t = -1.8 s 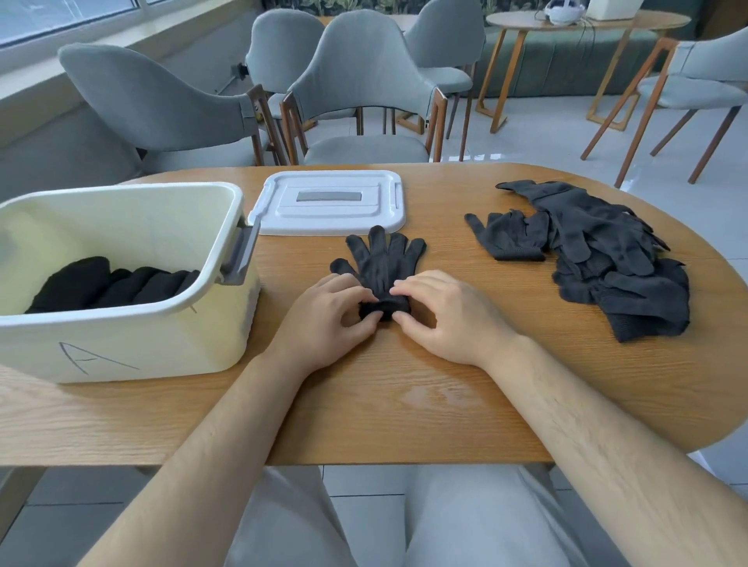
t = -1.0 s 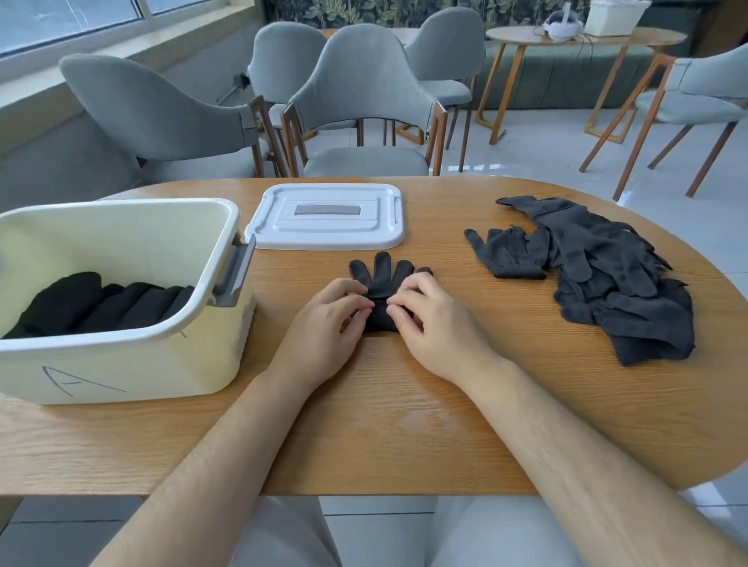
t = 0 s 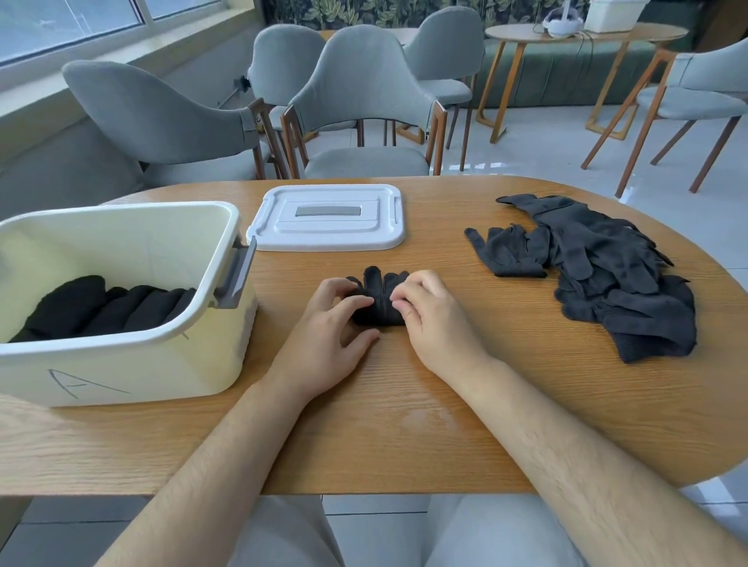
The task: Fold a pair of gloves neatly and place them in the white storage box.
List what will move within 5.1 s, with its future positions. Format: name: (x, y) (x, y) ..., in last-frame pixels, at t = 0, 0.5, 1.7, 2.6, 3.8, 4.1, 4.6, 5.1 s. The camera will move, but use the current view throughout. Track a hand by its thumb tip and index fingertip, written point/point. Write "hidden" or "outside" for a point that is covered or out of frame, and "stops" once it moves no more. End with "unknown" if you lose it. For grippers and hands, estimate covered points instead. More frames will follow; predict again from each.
pair of black gloves: (379, 302) (380, 307) (397, 277) (85, 208) (99, 308) (109, 305) stops
left hand: (374, 331)/(369, 300) (371, 325)/(370, 300) (372, 309)/(372, 284) (56, 213)/(62, 195) (84, 328)/(86, 309) (79, 302)/(81, 297) (303, 182)/(325, 195) (412, 277)/(414, 283)
right hand: (399, 299)/(396, 299) (395, 310)/(393, 295) (393, 290)/(384, 264) (111, 195)/(129, 153) (91, 313)/(139, 306) (100, 284)/(140, 278) (326, 194)/(332, 233) (495, 276)/(506, 255)

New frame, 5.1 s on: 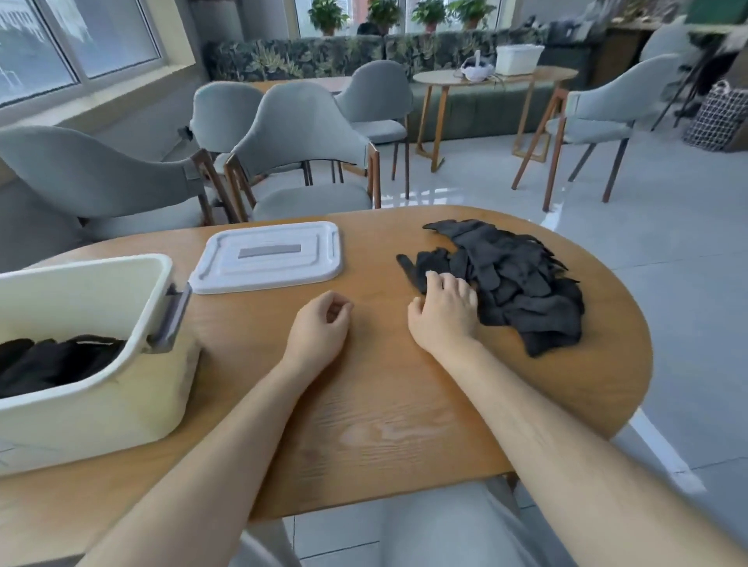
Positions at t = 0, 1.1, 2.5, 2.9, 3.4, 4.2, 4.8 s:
black glove: (432, 268) (317, 307) (332, 344) (330, 342) (332, 320) (318, 328) (318, 328)
black glove: (549, 318) (549, 318) (549, 318) (549, 318) (549, 318) (577, 303) (372, 279)
left hand: (347, 305)/(349, 311) (316, 308)/(302, 309) (328, 352)/(307, 339) (337, 358)/(330, 340) (337, 338)/(327, 308) (493, 304)/(489, 319) (352, 309)/(339, 312)
right hand: (422, 296)/(430, 276) (337, 327)/(329, 336) (334, 339)/(331, 316) (337, 354)/(342, 315) (347, 320)/(352, 296) (586, 282)/(575, 274) (411, 251)/(396, 246)

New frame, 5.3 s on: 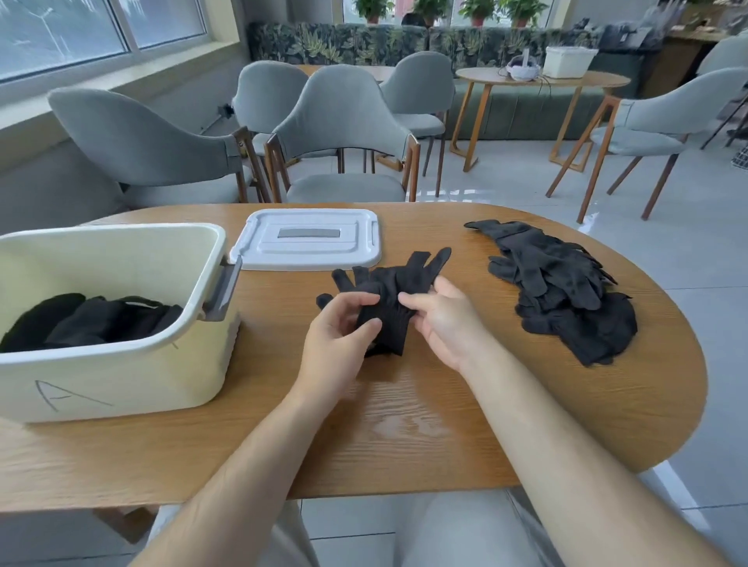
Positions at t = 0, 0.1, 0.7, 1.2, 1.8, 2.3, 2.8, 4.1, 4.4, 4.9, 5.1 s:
black glove: (394, 298) (382, 279) (374, 310) (370, 312) (369, 311) (374, 316) (372, 312) (370, 304) (373, 304) (364, 310) (364, 311)
left hand: (376, 322)/(379, 300) (367, 305)/(367, 275) (349, 322)/(359, 306) (355, 330)/(352, 307) (355, 323)/(331, 299) (377, 337)/(370, 328) (378, 339)/(370, 331) (379, 342)/(390, 318) (381, 344)/(395, 320) (376, 342)/(372, 317) (376, 357)/(370, 332)
right hand: (399, 299)/(398, 274) (381, 285)/(380, 252) (380, 322)/(387, 270) (368, 336)/(362, 284) (368, 335)/(372, 291) (348, 277)/(360, 278) (364, 256)/(380, 255) (400, 272)/(417, 272) (409, 274)/(414, 281) (373, 297)/(363, 283) (374, 298)/(366, 280)

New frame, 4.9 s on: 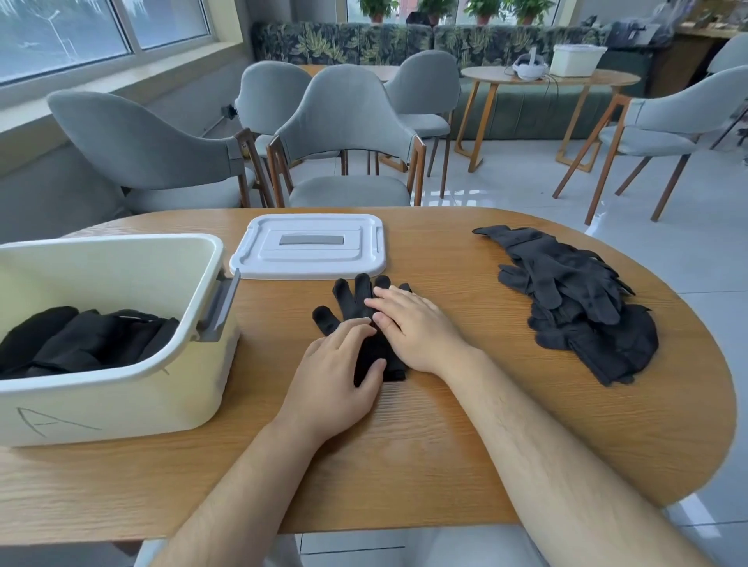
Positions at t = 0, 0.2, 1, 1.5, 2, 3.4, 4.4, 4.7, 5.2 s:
black glove: (366, 327) (366, 327) (360, 329) (357, 327) (356, 324) (360, 332) (364, 331) (369, 333) (371, 273)
black glove: (368, 325) (368, 326) (364, 321) (361, 322) (359, 319) (361, 331) (364, 330) (369, 331) (371, 272)
left hand: (380, 360)/(376, 333) (381, 376)/(374, 349) (363, 375)/(360, 349) (351, 351)/(347, 322) (354, 361)/(348, 332) (346, 349)/(345, 333) (352, 353)/(356, 325) (359, 343)/(361, 320) (366, 329)/(365, 269)
right hand: (378, 311)/(367, 295) (378, 311)/(370, 292) (376, 359)/(367, 338) (374, 335)/(371, 330) (381, 350)/(371, 328) (378, 346)/(372, 326) (386, 309)/(381, 322) (389, 320)/(384, 319) (376, 272)/(387, 244)

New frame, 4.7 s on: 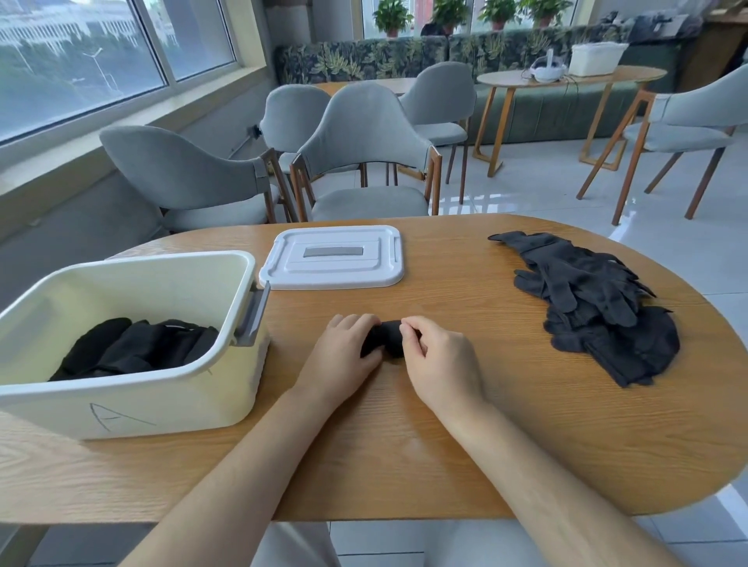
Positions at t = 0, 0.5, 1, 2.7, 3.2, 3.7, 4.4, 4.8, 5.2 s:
black glove: (387, 338) (386, 282) (181, 238) hidden hidden (174, 338) stops
black glove: (388, 337) (387, 281) (182, 236) hidden hidden (175, 337) stops
black glove: (583, 278) (583, 278) (583, 278) (583, 278) (583, 278) (583, 278) (583, 278) (567, 261) (484, 263)
left hand: (379, 348)/(380, 326) (384, 334)/(381, 279) (183, 257)/(175, 233) unknown
right hand: (406, 325)/(402, 325) (392, 281)/(402, 255) (194, 229)/(192, 185) unknown

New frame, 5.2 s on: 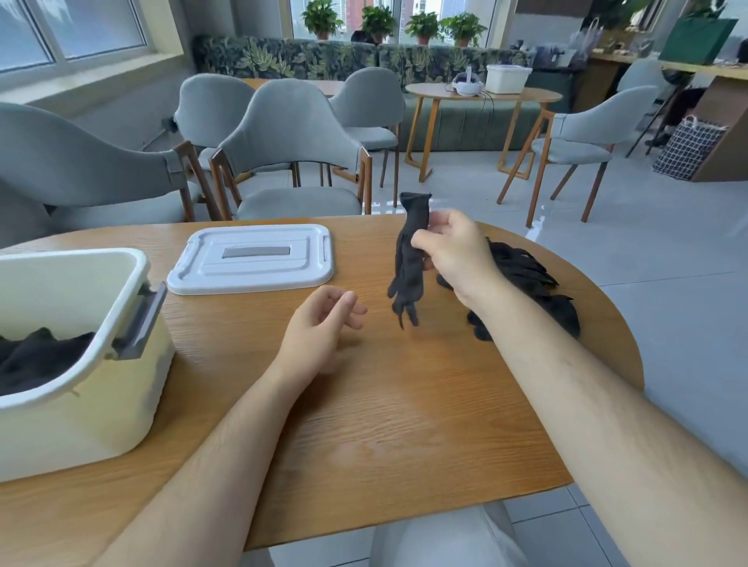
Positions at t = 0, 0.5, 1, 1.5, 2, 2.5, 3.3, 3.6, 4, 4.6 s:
black glove: (409, 257) (362, 274) (333, 312) (327, 342) (322, 342) (310, 347) (312, 342) (301, 337) stops
left hand: (350, 293)/(353, 301) (314, 290)/(304, 311) (306, 299)/(321, 317) (319, 355)/(278, 331) (330, 395)/(336, 395) (302, 369)/(300, 374) (314, 372)/(310, 331) (389, 319)/(393, 301) (460, 300)/(460, 285) (477, 264)/(469, 263)
right hand: (416, 238)/(417, 224) (368, 277)/(360, 266) (314, 363)/(315, 354) (348, 343)/(339, 343) (312, 345)/(292, 330) (319, 352)/(311, 323) (323, 367)/(319, 326) (417, 315)/(411, 304) (488, 311)/(498, 292) (500, 301)/(497, 294)

